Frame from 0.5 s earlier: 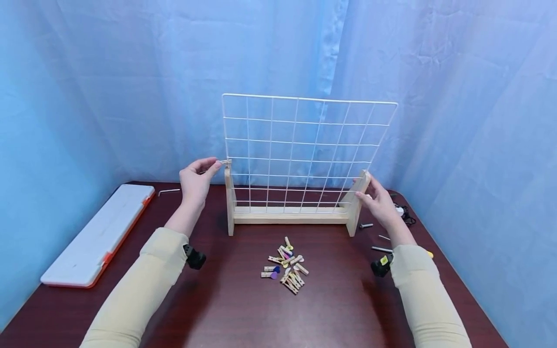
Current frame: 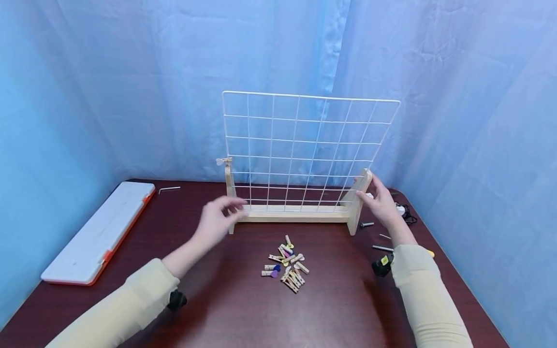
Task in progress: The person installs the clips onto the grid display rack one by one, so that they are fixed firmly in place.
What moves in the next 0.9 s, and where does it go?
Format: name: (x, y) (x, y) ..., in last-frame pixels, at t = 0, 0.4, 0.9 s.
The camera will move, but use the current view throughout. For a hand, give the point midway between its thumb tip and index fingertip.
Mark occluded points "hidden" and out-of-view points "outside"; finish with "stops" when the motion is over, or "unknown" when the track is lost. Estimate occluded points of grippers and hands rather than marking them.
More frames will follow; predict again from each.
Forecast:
left hand: (253, 208) (281, 268) (280, 278)

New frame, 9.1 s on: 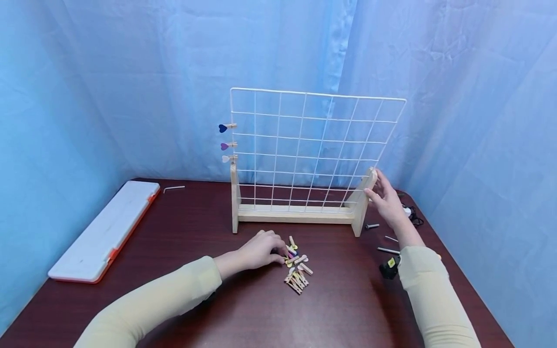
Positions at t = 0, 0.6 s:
wooden clip with pale yellow heart: (284, 259) (278, 248)
left hand: (290, 257) (284, 247)

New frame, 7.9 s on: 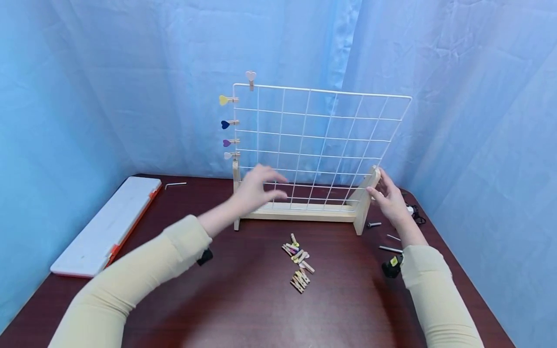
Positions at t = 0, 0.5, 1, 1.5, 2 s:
wooden clip with yellow heart: (297, 256) (297, 256) (297, 256) (291, 239) (281, 205)
left hand: (292, 189) (302, 251) (302, 258) (298, 237) (289, 204)

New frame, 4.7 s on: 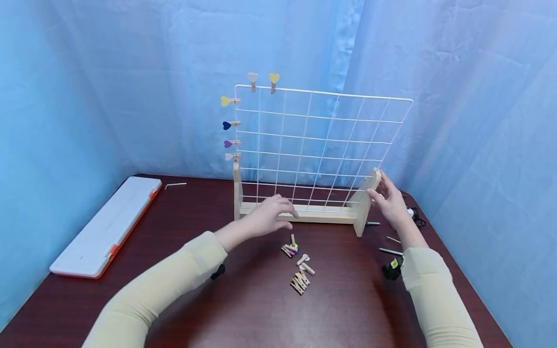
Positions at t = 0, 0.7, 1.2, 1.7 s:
wooden clip with bright yellow heart: (293, 241) (293, 241) (291, 232) (298, 196)
left hand: (300, 222) (299, 243) (297, 232) (303, 197)

